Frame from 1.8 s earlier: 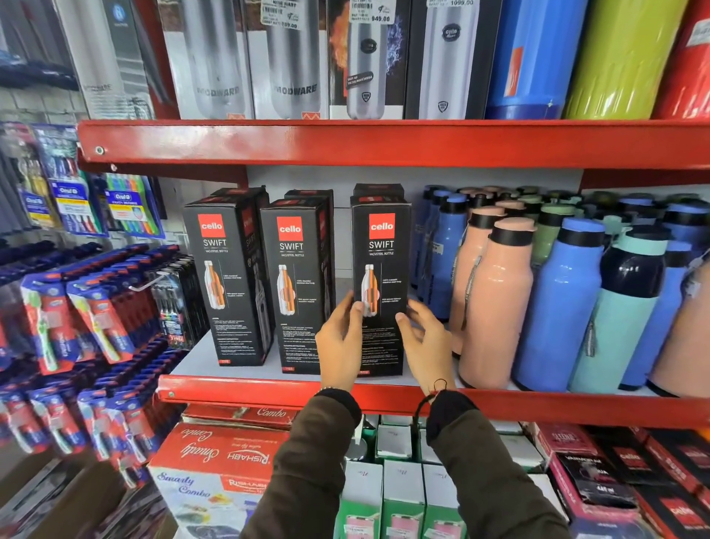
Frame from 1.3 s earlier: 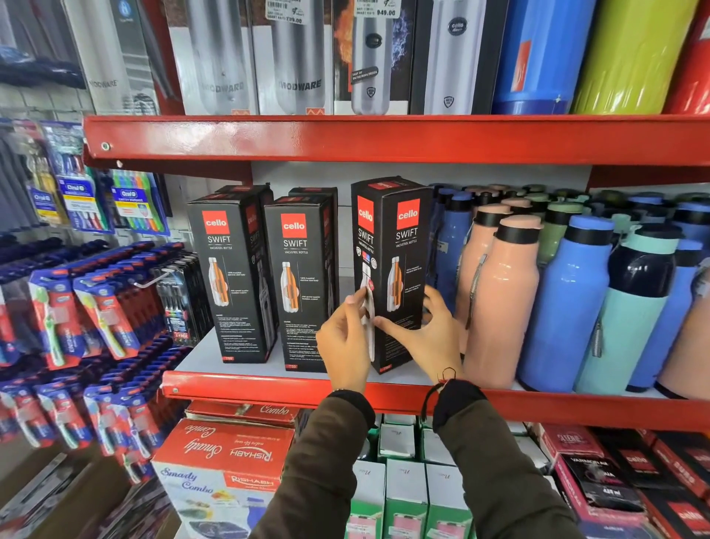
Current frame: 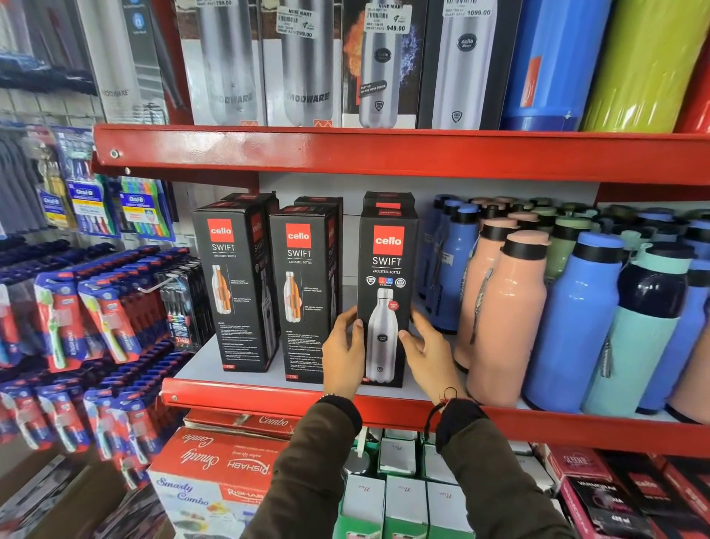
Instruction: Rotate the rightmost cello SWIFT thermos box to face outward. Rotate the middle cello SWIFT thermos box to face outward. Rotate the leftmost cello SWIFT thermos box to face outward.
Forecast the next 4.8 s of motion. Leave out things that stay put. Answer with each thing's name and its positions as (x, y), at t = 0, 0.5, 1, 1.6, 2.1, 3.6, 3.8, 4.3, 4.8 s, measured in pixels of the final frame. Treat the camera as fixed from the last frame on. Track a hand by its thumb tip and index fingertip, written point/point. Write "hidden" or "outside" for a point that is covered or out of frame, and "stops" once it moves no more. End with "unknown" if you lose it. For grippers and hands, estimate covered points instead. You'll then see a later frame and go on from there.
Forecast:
left hand: (357, 323)/(358, 309) (359, 325)/(358, 308) (292, 301)/(285, 278) (253, 306)/(277, 298) (250, 307)/(266, 296) (279, 326)/(280, 309) (261, 320)/(267, 307) (196, 308)/(195, 290) (168, 301)/(202, 298)
right hand: (403, 335)/(405, 305) (404, 334)/(412, 309) (358, 318)/(358, 302) (292, 332)/(322, 305) (279, 333)/(328, 300) (319, 332)/(328, 309) (319, 325)/(325, 316) (236, 326)/(255, 304) (211, 332)/(240, 302)

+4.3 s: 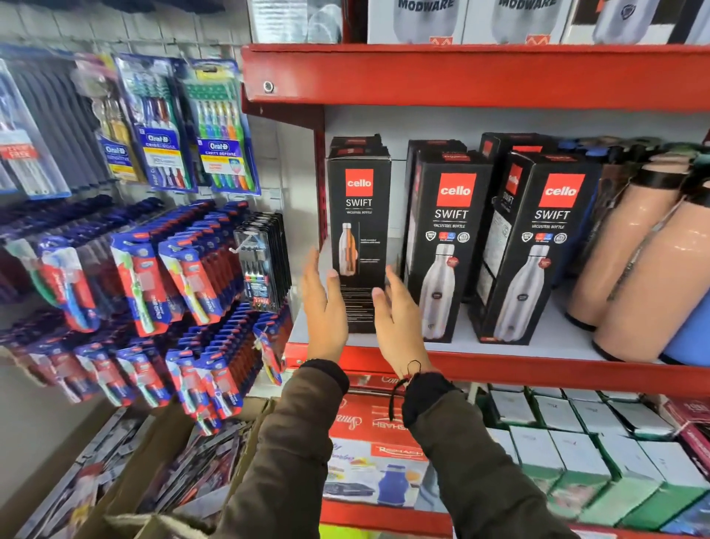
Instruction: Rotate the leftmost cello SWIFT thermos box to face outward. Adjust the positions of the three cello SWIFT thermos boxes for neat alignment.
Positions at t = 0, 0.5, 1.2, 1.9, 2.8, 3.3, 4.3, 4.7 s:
black cello SWIFT thermos box: (359, 244) (359, 239) (345, 240) (349, 246) (352, 253) stops
left hand: (330, 272)/(318, 251) (301, 265)/(328, 260) (311, 264)/(316, 250) (324, 273)/(329, 259) (323, 288)/(326, 277) (350, 311)/(344, 292) (411, 295)/(409, 286) (414, 302)/(409, 292)
right hand: (376, 290)/(385, 265) (347, 296)/(370, 263) (344, 293)/(366, 252) (367, 292)/(373, 264) (370, 296)/(375, 281) (448, 304)/(462, 282) (459, 304)/(455, 294) (463, 309)/(460, 302)

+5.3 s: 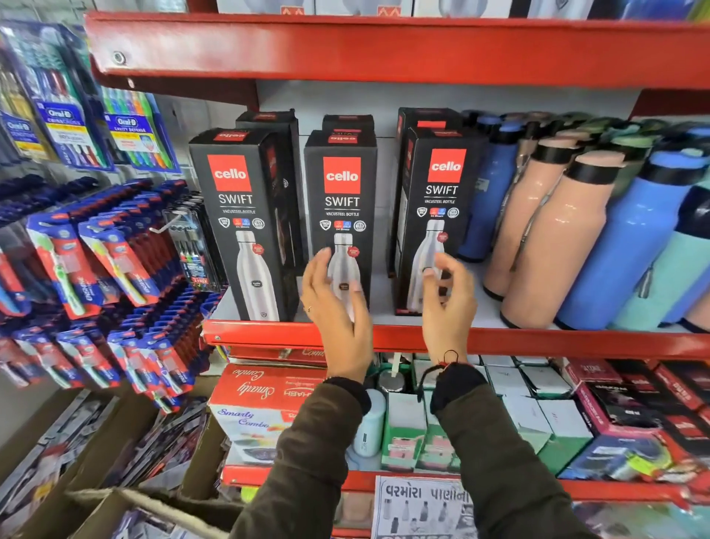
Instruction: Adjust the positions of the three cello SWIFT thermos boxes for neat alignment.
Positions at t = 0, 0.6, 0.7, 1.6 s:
left hand: (350, 280)/(327, 251) (412, 259)/(399, 254) (412, 261)/(398, 256) (408, 280)/(398, 271)
right hand: (431, 272)/(435, 255) (446, 273)/(447, 260) (449, 273)/(448, 260) (457, 293)/(458, 277)

